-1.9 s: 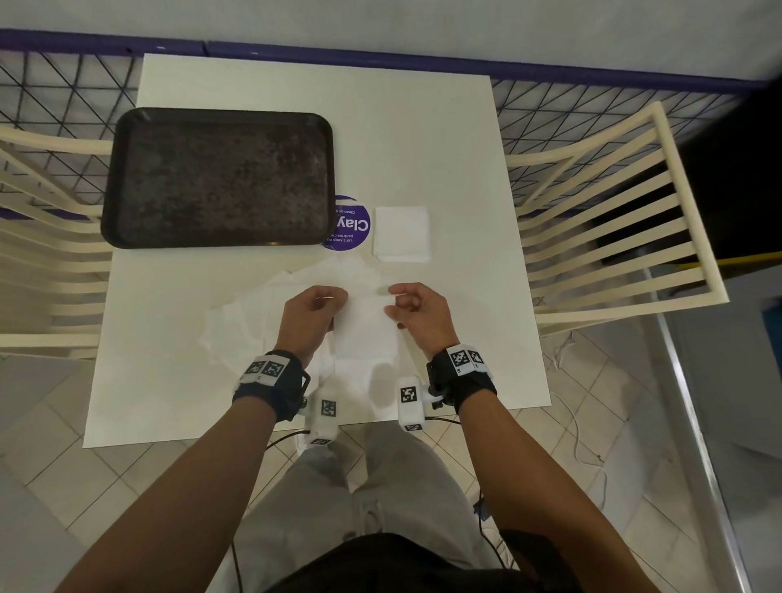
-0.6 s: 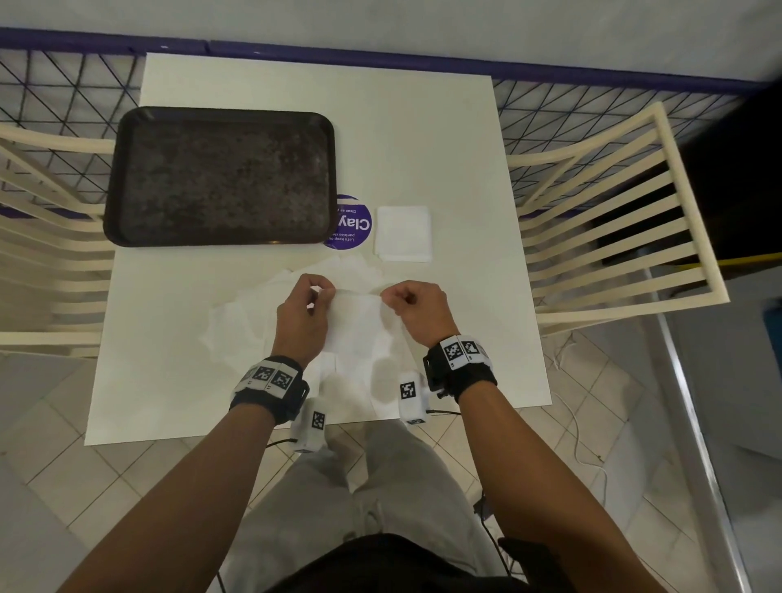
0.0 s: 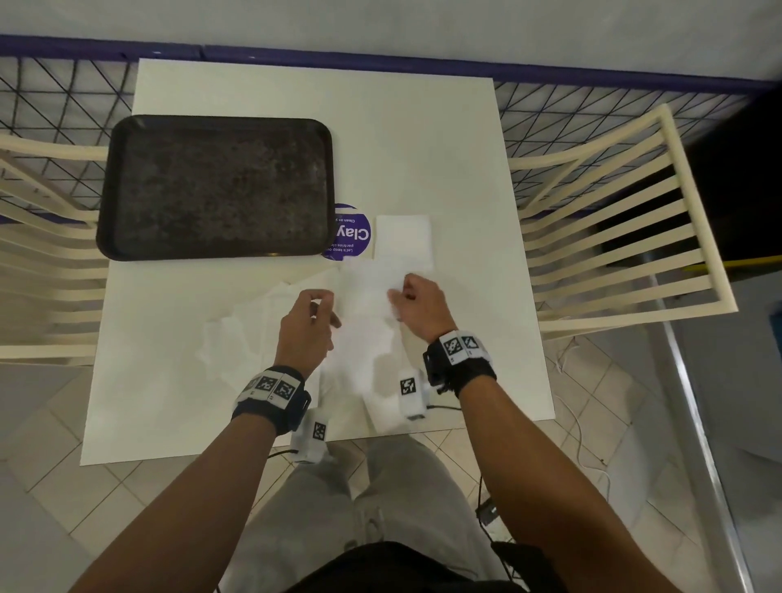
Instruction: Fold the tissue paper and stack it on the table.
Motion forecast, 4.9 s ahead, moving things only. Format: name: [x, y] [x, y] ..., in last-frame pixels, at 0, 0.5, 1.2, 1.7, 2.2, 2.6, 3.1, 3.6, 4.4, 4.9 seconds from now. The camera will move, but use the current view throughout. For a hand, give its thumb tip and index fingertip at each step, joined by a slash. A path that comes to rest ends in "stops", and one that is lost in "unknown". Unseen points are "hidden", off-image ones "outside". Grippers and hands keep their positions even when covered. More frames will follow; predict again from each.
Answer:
white tissue paper: [370, 289] [405, 238] [406, 240] [406, 240] [406, 240] [406, 240] [406, 240] [406, 240] [406, 240] hidden
white tissue paper: hidden [363, 333] [367, 335] [370, 334] [368, 343] [366, 338] [366, 352] [358, 354] [355, 328] [403, 231]
left hand: [328, 296]/[331, 298] [318, 323]/[327, 327] [348, 330]/[345, 336] [347, 331]/[343, 327] [346, 322]/[345, 320] [338, 333]/[346, 327] [342, 323]/[341, 317] [347, 326]/[349, 323] [322, 299]/[325, 297] [331, 325]/[336, 327]
right hand: [391, 293]/[404, 305] [421, 237]/[430, 229] [390, 328]/[396, 333] [396, 329]/[397, 326] [391, 330]/[398, 321] [401, 337]/[390, 329] [392, 340]/[388, 325] [359, 326]/[364, 332] [376, 333]/[376, 337] [425, 234]/[425, 234]

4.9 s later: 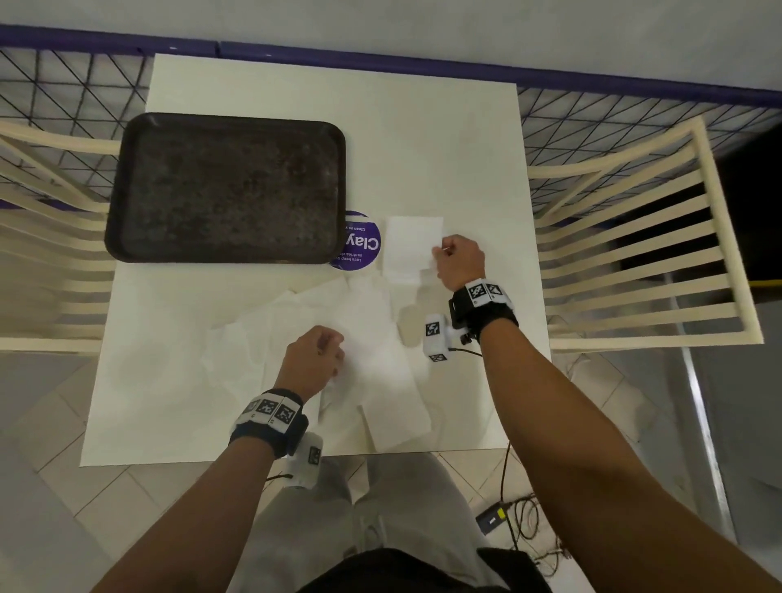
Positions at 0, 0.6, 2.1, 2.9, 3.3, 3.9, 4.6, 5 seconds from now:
white tissue paper: [369, 346] [369, 346] [370, 344] [367, 350] [371, 357] [363, 366] stops
left hand: [335, 338]/[341, 341] [326, 339]/[327, 342] [351, 326]/[341, 326] [335, 330]/[333, 353] [339, 327]/[338, 323] [326, 343]/[342, 339] [344, 335]/[347, 334] [330, 324]/[335, 324]
right hand: [436, 248]/[437, 247] [431, 279]/[432, 282] [395, 341]/[400, 336] [399, 332]/[402, 330] [400, 335]/[402, 329] [409, 349]/[388, 345] [357, 340]/[361, 338] [381, 338]/[380, 339]

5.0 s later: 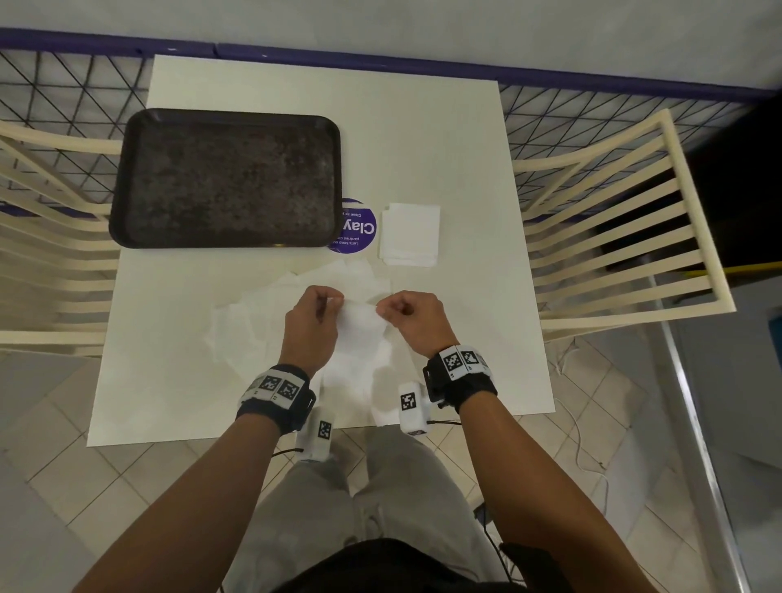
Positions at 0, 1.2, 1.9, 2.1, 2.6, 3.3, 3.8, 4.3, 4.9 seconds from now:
white tissue paper: [359, 333] [411, 230] stops
white tissue paper: hidden [359, 320] [354, 321] [353, 323] [358, 308] [358, 326] [358, 337] [355, 331] [363, 308]
left hand: [332, 298]/[336, 298] [319, 308]/[324, 312] [328, 323]/[324, 316] [326, 318]/[322, 313] [347, 296]/[342, 313] [323, 308]/[341, 307] [338, 307]/[342, 306] [327, 297]/[331, 296] [329, 277]/[330, 272]
right hand: [381, 309]/[381, 309] [430, 228]/[439, 224] [372, 317]/[379, 324] [373, 318]/[377, 322] [382, 301]/[385, 294] [395, 307]/[381, 307] [369, 307]/[370, 296] [376, 306]/[376, 307] [381, 312]/[382, 313]

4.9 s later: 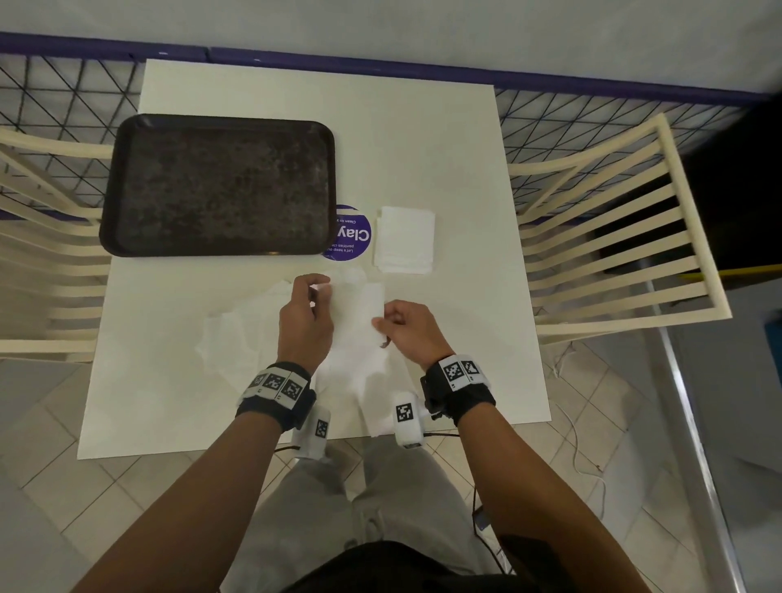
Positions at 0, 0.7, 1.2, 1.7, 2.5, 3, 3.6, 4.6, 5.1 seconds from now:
white tissue paper: [357, 318] [409, 235] [408, 236] [408, 236] [408, 236] [408, 236] [408, 236] [408, 236] hidden
white tissue paper: hidden [358, 335] [360, 336] [356, 342] [357, 327] [356, 354] [354, 353] [357, 323] [405, 233]
left hand: [322, 286]/[323, 282] [322, 333]/[331, 332] [337, 330]/[329, 333] [331, 325]/[329, 329] [335, 321]/[338, 324] [316, 330]/[336, 326] [343, 326]/[343, 325] [330, 296]/[335, 295] [337, 317]/[344, 320]
right hand: [375, 322]/[376, 322] [426, 231]/[435, 228] [383, 323]/[386, 331] [382, 335]/[384, 336] [383, 327]/[388, 325] [392, 325]/[380, 326] [351, 329]/[354, 324] [379, 309]/[381, 309] [426, 236]/[427, 233]

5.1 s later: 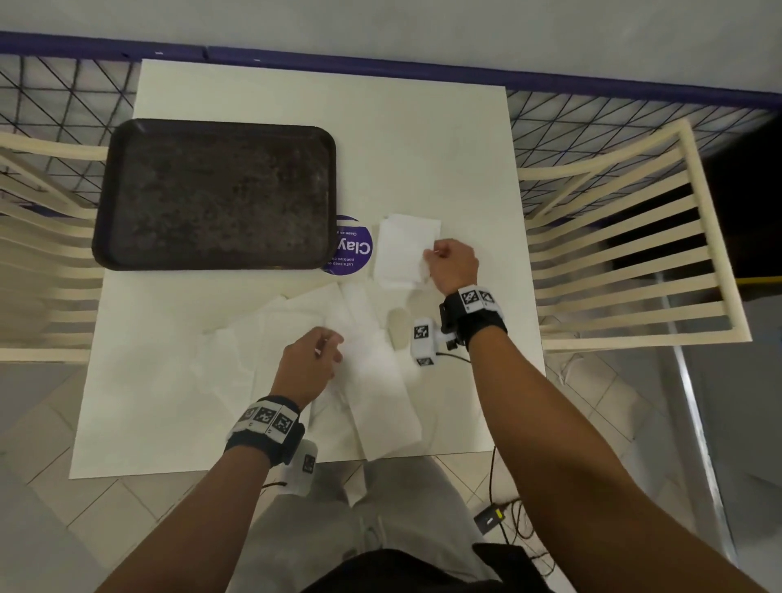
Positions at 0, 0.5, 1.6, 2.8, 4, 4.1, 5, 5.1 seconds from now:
white tissue paper: [379, 385] [379, 385] [370, 387] [365, 358] [359, 375] [360, 375] [352, 368] [353, 362]
left hand: [334, 338]/[342, 341] [326, 349]/[334, 352] [343, 348]/[336, 347] [347, 343]/[339, 358] [325, 349]/[338, 341] [332, 344]/[337, 342] [323, 332]/[328, 329] [322, 327]/[325, 324]
right hand: [429, 253]/[431, 249] [431, 248]/[442, 242] [392, 347]/[393, 346] [385, 331]/[385, 332] [385, 356]/[383, 335] [382, 356]/[380, 334] [375, 335]/[376, 337] [368, 346]/[373, 347]

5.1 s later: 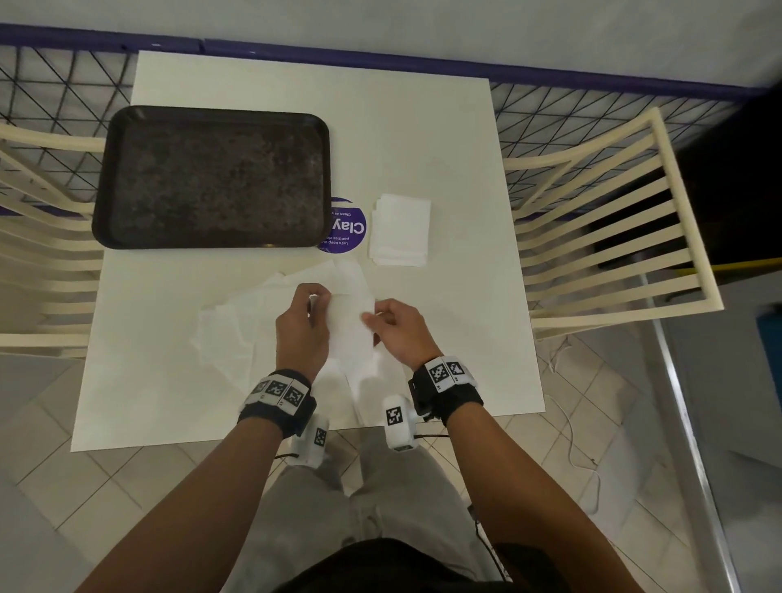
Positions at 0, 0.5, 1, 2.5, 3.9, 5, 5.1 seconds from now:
white tissue paper: [351, 328] [400, 221] [403, 228] stops
white tissue paper: hidden [373, 360] [373, 360] [358, 347] [351, 324] [348, 344] [348, 343]
left hand: [320, 295]/[324, 292] [311, 310]/[315, 307] [317, 317]/[320, 313] [336, 312]/[328, 318] [329, 319]/[331, 323] [314, 320]/[327, 312] [320, 315]/[324, 313]
right hand: [365, 313]/[369, 315] [425, 221]/[428, 221] [425, 231]/[436, 226] [381, 298]/[376, 290] [368, 305]/[387, 314] [367, 320]/[363, 308] [366, 321]/[362, 306]

